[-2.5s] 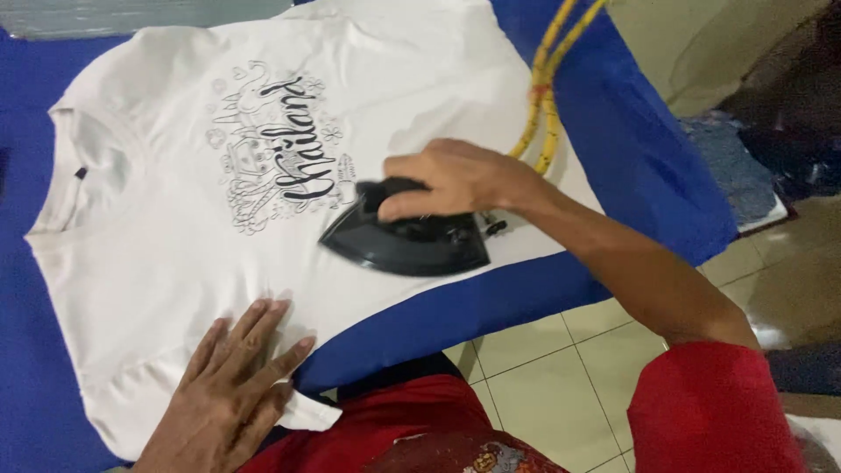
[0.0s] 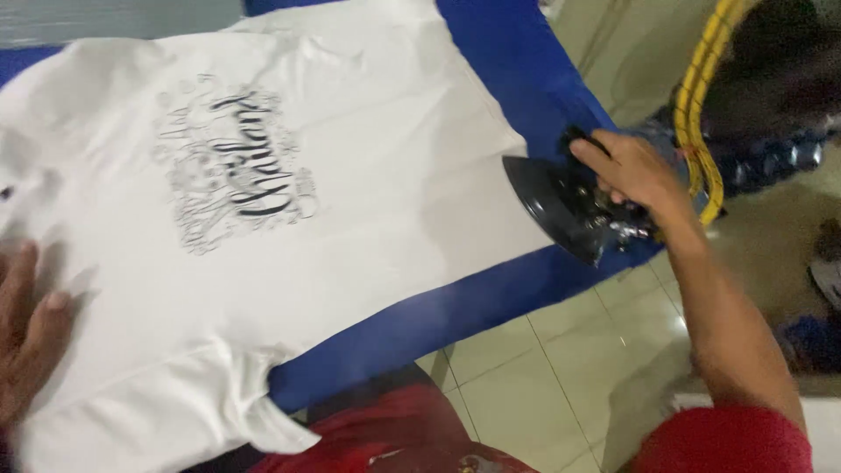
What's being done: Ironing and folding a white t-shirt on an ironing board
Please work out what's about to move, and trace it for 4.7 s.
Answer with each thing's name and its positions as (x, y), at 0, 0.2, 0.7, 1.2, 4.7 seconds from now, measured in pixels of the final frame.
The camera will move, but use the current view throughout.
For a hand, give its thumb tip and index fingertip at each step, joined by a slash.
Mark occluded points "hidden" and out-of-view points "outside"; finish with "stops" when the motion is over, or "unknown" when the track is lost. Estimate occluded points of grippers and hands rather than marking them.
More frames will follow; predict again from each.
black steam iron: (578, 204) (529, 221) (206, 296) (132, 322) (546, 97)
white t-shirt with Thailand print: (250, 197) (250, 197) (250, 197) (250, 197) (291, 189)
left hand: (58, 303)/(27, 250) outside outside outside (29, 456)/(52, 442)
right hand: (575, 146)/(602, 169) (520, 180)/(541, 187) (53, 323)/(126, 264) outside/(35, 295) (530, 238)/(530, 232)

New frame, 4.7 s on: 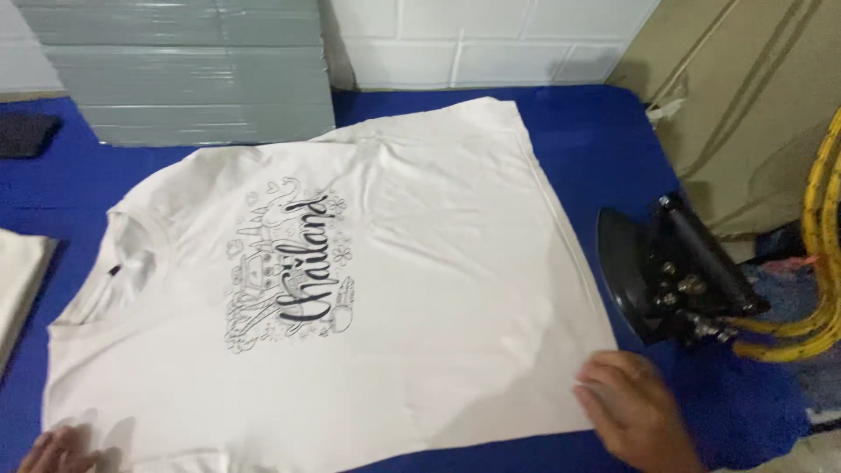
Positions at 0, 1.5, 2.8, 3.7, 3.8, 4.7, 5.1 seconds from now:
white t-shirt with Thailand print: (335, 289) (338, 304) (348, 257) (357, 265) (357, 263) (350, 260) (352, 251)
left hand: (96, 465)/(114, 458) (97, 420)/(122, 404) (217, 188)/(223, 184) (179, 136)/(182, 139) (192, 154)/(194, 155) (148, 98)/(162, 103) (209, 118)/(201, 111)
right hand: (581, 393)/(582, 386) (620, 363)/(623, 372) (517, 108)/(527, 104) (520, 117)/(529, 113) (521, 119)/(529, 115) (516, 118)/(523, 112) (515, 109)/(519, 104)

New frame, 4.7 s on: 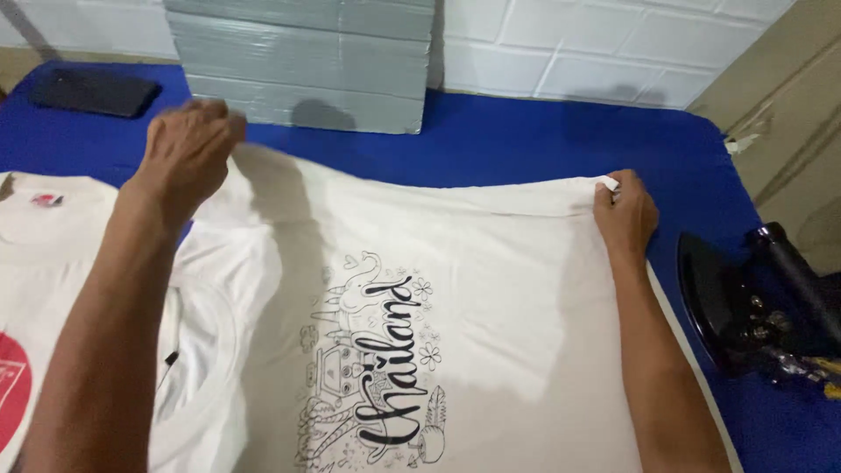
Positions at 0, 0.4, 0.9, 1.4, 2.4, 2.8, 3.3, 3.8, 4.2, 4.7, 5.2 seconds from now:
black steam iron: (746, 305) (746, 305) (746, 305) (746, 305) (746, 305) (746, 305) (724, 299) (419, 230) (459, 220) (571, 224) (633, 217)
white t-shirt with Thailand print: (414, 342) (415, 325) (411, 317) (413, 310) (404, 341) stops
left hand: (209, 146)/(222, 151) (266, 162)/(258, 153) (277, 158)/(289, 124) (354, 173)/(350, 165) (373, 255)/(375, 210) (330, 270)/(333, 224) (308, 259)/(303, 216) (287, 248)/(275, 215) (284, 248)/(274, 214) (282, 256)/(270, 217) (278, 261)/(268, 218)
right hand: (603, 187)/(611, 181) (609, 182)/(611, 176) (608, 182)/(612, 172) (621, 176)/(630, 170) (578, 250)/(589, 212) (761, 240)/(781, 225) (741, 242)/(764, 257) (387, 174)/(426, 170) (422, 160)/(466, 160) (569, 165)/(602, 184) (644, 150)/(671, 176)

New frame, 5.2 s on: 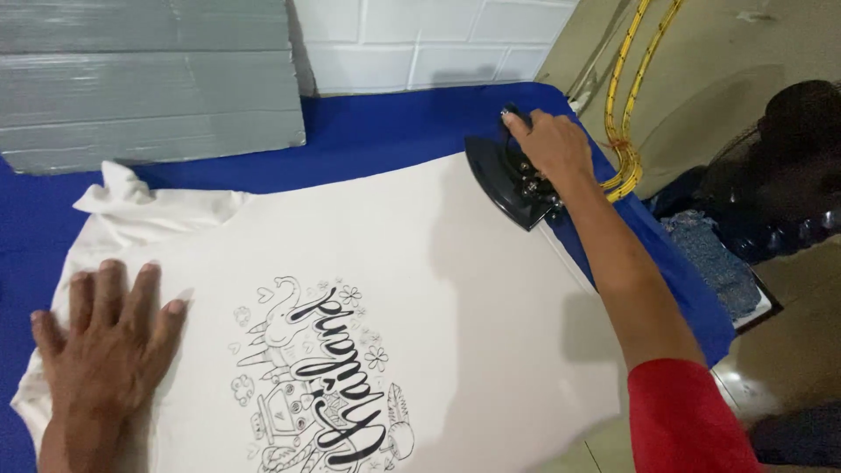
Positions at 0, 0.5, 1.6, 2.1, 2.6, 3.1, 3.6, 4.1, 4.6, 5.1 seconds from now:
black steam iron: (515, 175) (507, 205) (548, 249) (576, 239) (374, 275) (82, 333) (10, 381) (49, 446) outside outside
left hand: (181, 311)/(153, 267) (180, 305)/(153, 263) (176, 305)/(150, 264) (154, 300)/(122, 278) (73, 333)/(56, 295) (60, 423)/(52, 380) outside outside outside (56, 405)/(65, 380)
right hand: (508, 115)/(534, 133) (496, 143)/(521, 165) (545, 191)/(574, 200) (580, 179)/(594, 205) (366, 234)/(387, 221) outside/(99, 236) outside/(44, 290) (8, 380)/(113, 319) (142, 401)/(220, 338) (191, 439)/(264, 387)

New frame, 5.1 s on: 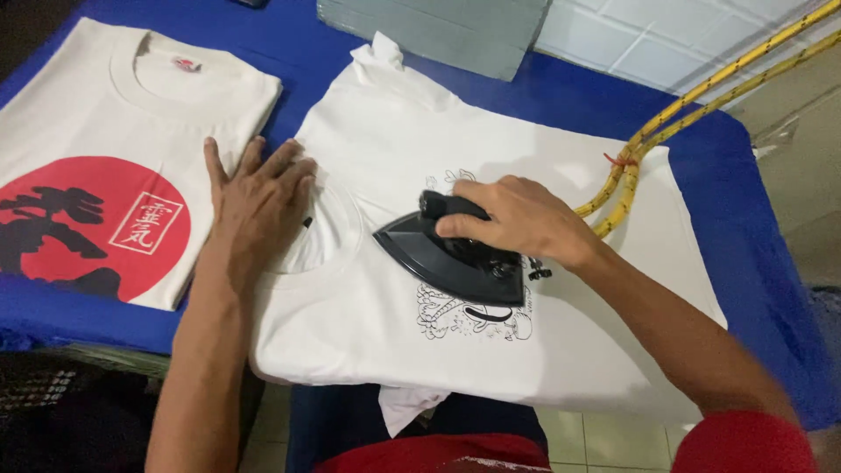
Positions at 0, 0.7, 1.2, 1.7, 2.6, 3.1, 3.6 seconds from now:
black steam iron: (457, 254) (606, 219) (754, 232) (834, 233) (834, 233) (834, 233) (793, 237)
left hand: (308, 183)/(312, 172) (304, 191)/(312, 170) (288, 193)/(302, 175) (289, 142)/(296, 129) (389, 208)/(409, 188) unknown
right hand: (433, 226)/(469, 226) (582, 170)/(599, 185) (764, 184)/(770, 210) (722, 157)/(725, 142) (656, 264)/(674, 229) (713, 346)/(714, 328) (790, 185)/(790, 213)

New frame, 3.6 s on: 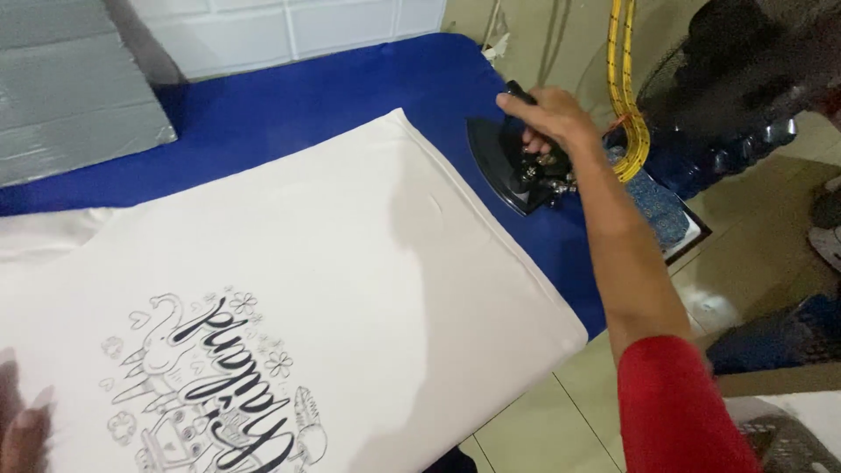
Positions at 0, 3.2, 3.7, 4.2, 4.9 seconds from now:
black steam iron: (519, 158) hidden (535, 178) stops
white t-shirt with Thailand print: (263, 328) (222, 292) (214, 263) (205, 229) (229, 279)
right hand: (499, 99)/(520, 120) outside unknown

